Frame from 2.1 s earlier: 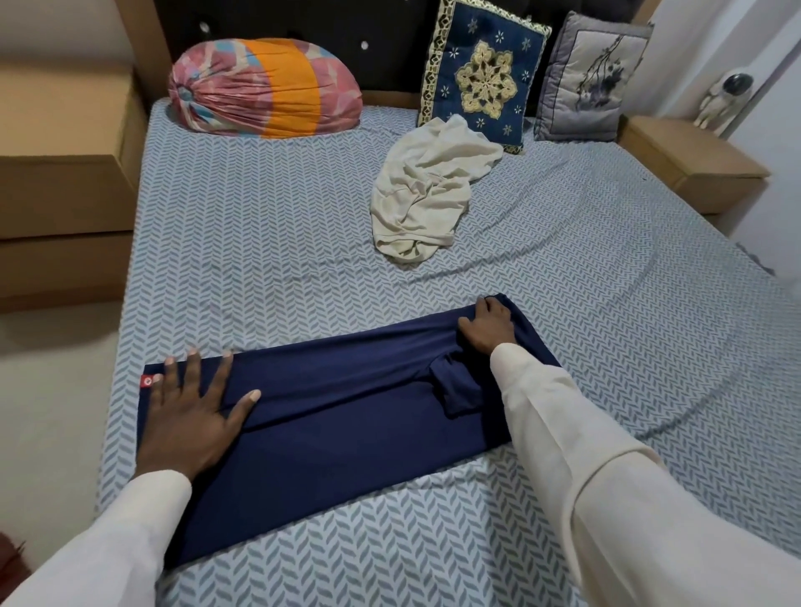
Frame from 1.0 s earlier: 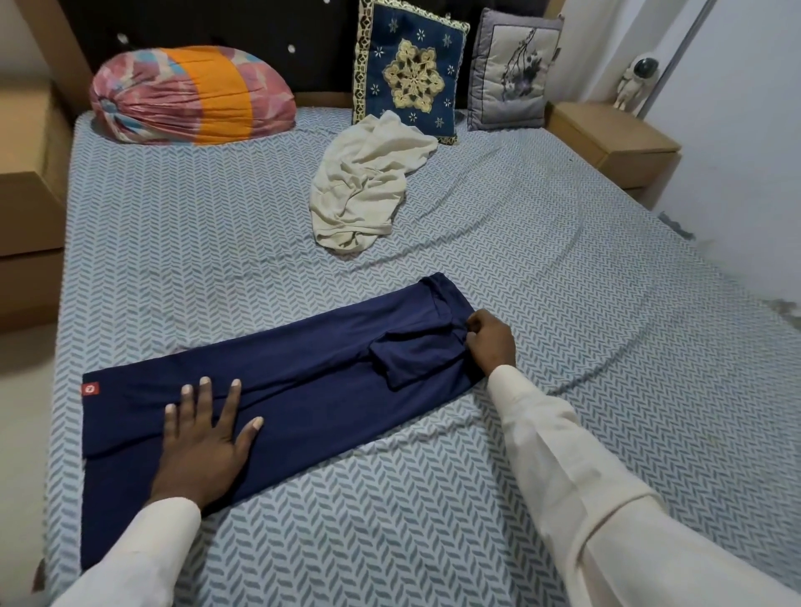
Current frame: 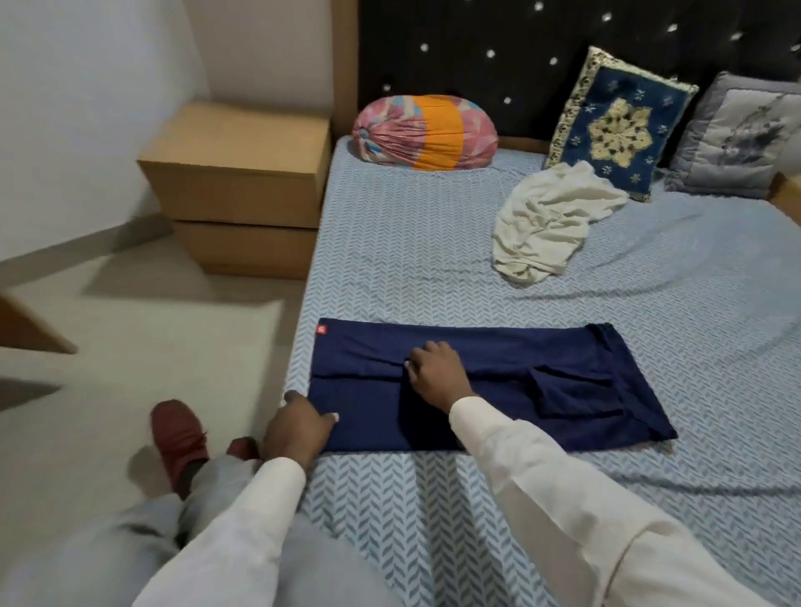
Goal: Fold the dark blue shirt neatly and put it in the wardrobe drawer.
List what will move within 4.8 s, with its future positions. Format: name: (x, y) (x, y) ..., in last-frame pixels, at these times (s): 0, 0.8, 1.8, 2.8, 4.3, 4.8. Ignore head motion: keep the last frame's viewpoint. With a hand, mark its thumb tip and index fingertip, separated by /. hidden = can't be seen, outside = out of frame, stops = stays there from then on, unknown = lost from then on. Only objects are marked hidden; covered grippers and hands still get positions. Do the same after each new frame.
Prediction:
dark blue shirt: (494, 382) (510, 383) (521, 380) (477, 384) (475, 396) (477, 396)
left hand: (335, 414)/(301, 407) (341, 426)/(346, 402) (393, 438)/(389, 408) (319, 421)/(307, 423) (411, 477)/(410, 456) (426, 456)/(412, 455)
right hand: (409, 361)/(416, 364) (339, 342)/(348, 341) (373, 343)/(368, 333) (314, 364)/(310, 345) (533, 391)/(541, 358) (559, 442)/(563, 423)

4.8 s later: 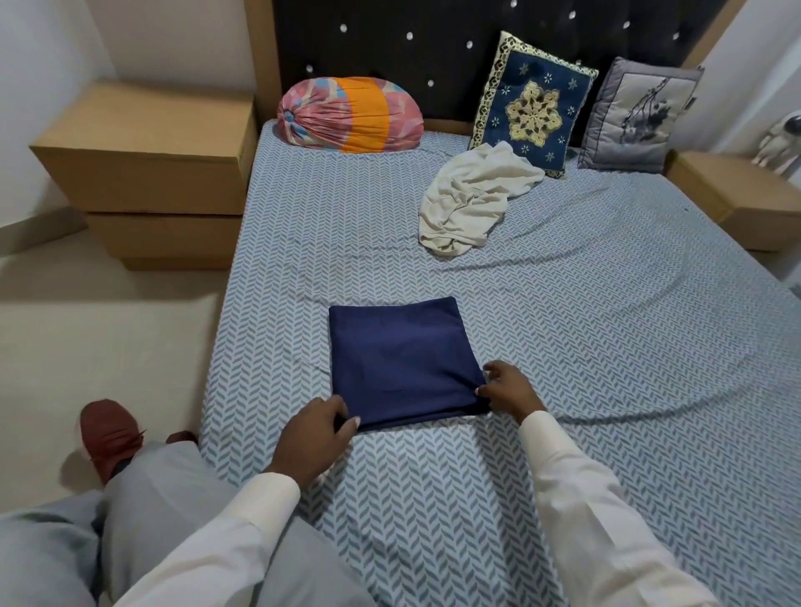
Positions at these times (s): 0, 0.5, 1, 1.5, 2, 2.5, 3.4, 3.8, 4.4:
dark blue shirt: (403, 360) (385, 366) (324, 379) (323, 372) (319, 361) (357, 443) (360, 389) (354, 414) (350, 403)
left hand: (354, 418)/(342, 419) (315, 399)/(304, 404) (319, 400)/(299, 380) (362, 458)/(360, 432) (333, 429)/(326, 418) (263, 389)/(257, 392) (321, 437)/(295, 446) (296, 468)/(266, 455) (375, 458)/(376, 406)
right hand: (480, 395)/(485, 379) (450, 413)/(456, 414) (412, 380)/(402, 368) (428, 365)/(400, 360) (413, 345)/(406, 334) (455, 359)/(449, 350) (411, 431)/(435, 439) (420, 459)/(437, 460) (413, 349)/(413, 339)

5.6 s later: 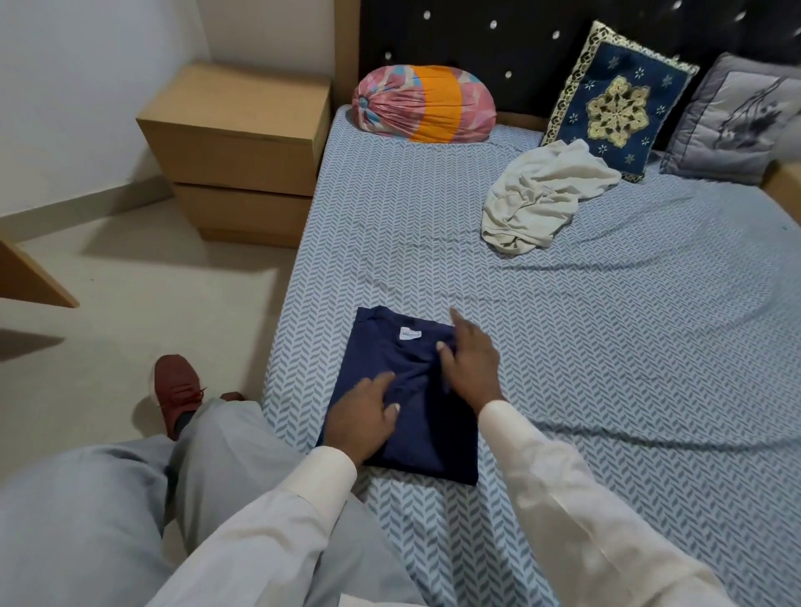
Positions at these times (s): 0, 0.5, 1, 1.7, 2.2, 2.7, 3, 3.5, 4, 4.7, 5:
dark blue shirt: (407, 394) (409, 396) (406, 390) (414, 393) (335, 334) (94, 201) outside outside hidden outside outside
left hand: (398, 402)/(391, 368) (350, 425)/(344, 424) (350, 394)/(346, 350) (369, 390)/(373, 336) (303, 337)/(312, 285) (46, 235)/(85, 159) outside unknown
right hand: (442, 347)/(455, 313) (450, 425)/(461, 432) (440, 395)/(470, 352) (458, 392)/(458, 338) (384, 344)/(395, 289) (198, 224)/(202, 156) outside outside outside outside outside

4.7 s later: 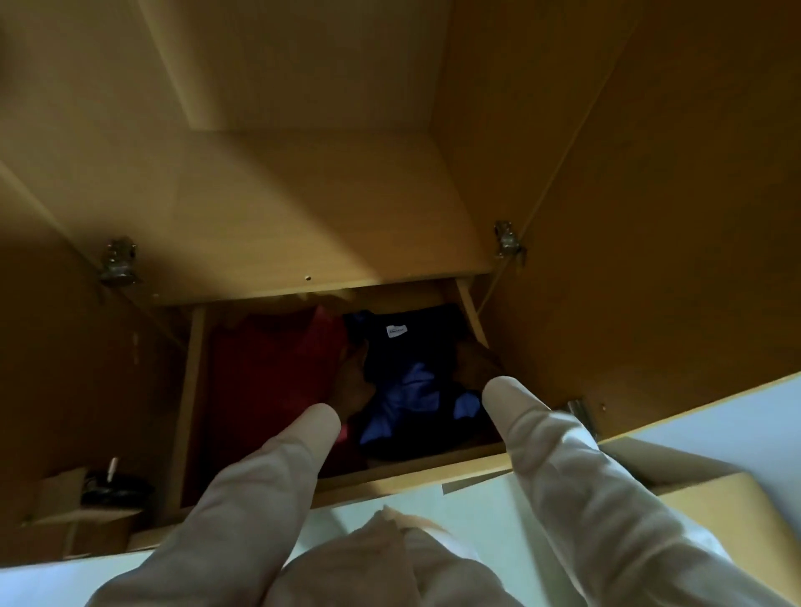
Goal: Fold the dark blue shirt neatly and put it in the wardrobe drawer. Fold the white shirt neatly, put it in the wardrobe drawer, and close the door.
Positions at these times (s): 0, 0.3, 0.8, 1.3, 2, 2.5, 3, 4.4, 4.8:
dark blue shirt: (413, 378) (409, 384) (409, 386) (410, 390) (403, 416) hidden hidden hidden hidden
right hand: (445, 365)/(445, 341) (443, 387)/(444, 367) (444, 419)/(448, 390) (427, 414)/(437, 380) outside outside outside outside outside

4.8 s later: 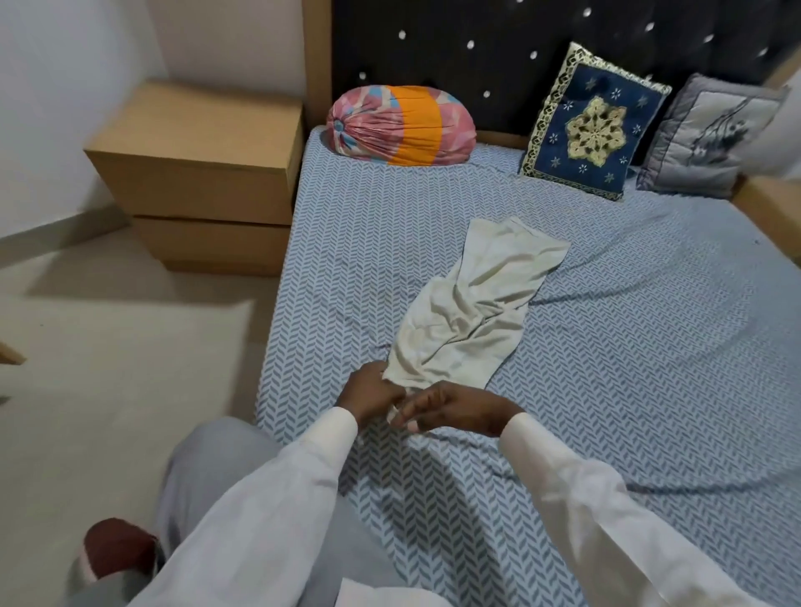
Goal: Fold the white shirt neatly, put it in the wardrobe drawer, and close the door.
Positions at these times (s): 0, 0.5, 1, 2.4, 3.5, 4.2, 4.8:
white shirt: (473, 308) (439, 299) (399, 314) (441, 268) (454, 261) (437, 324) (438, 311)
left hand: (405, 388)/(397, 388) (366, 270)/(386, 266) (305, 247)/(328, 256) (379, 330)/(377, 348) (378, 293)/(391, 297) (387, 408)/(368, 385) (314, 347)/(325, 345)
right hand: (413, 426)/(399, 423) (471, 314)/(466, 315) (362, 354)/(364, 336) (580, 210)/(571, 219) (697, 134)/(654, 170) (437, 396)/(456, 395) (457, 367)/(470, 365)

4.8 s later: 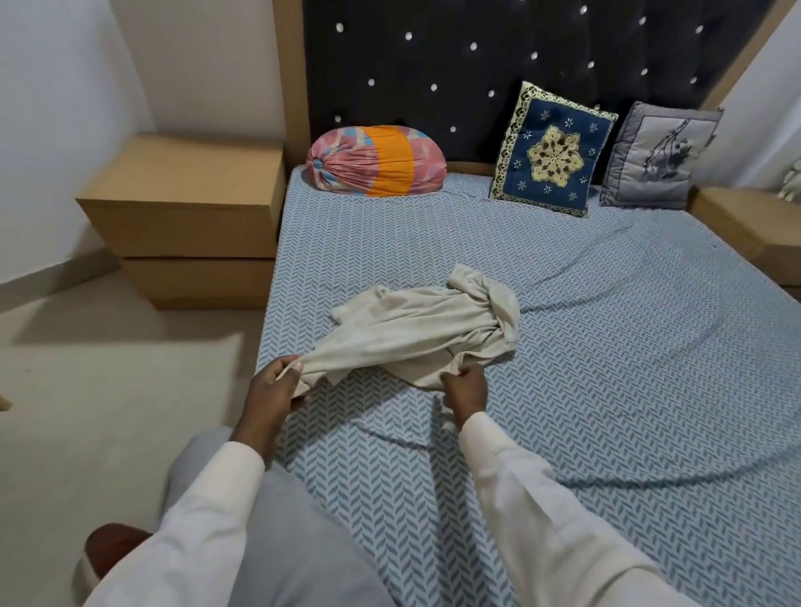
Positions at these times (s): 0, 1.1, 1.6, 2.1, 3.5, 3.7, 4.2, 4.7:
white shirt: (419, 328) (425, 335) (414, 322) (454, 328) (427, 380) stops
left hand: (299, 365)/(309, 363) (339, 378)/(333, 360) (396, 404)/(393, 356) (360, 329)/(359, 333) (286, 397)/(286, 385) (293, 393)/(290, 385) (283, 387)/(297, 385) (294, 392)/(299, 391)
right hand: (439, 378)/(452, 376) (417, 399)/(431, 386) (492, 344)/(480, 343) (581, 302)/(574, 298) (321, 393)/(316, 398) (318, 391)/(320, 402) (308, 376)/(313, 402) (308, 383)/(312, 399)

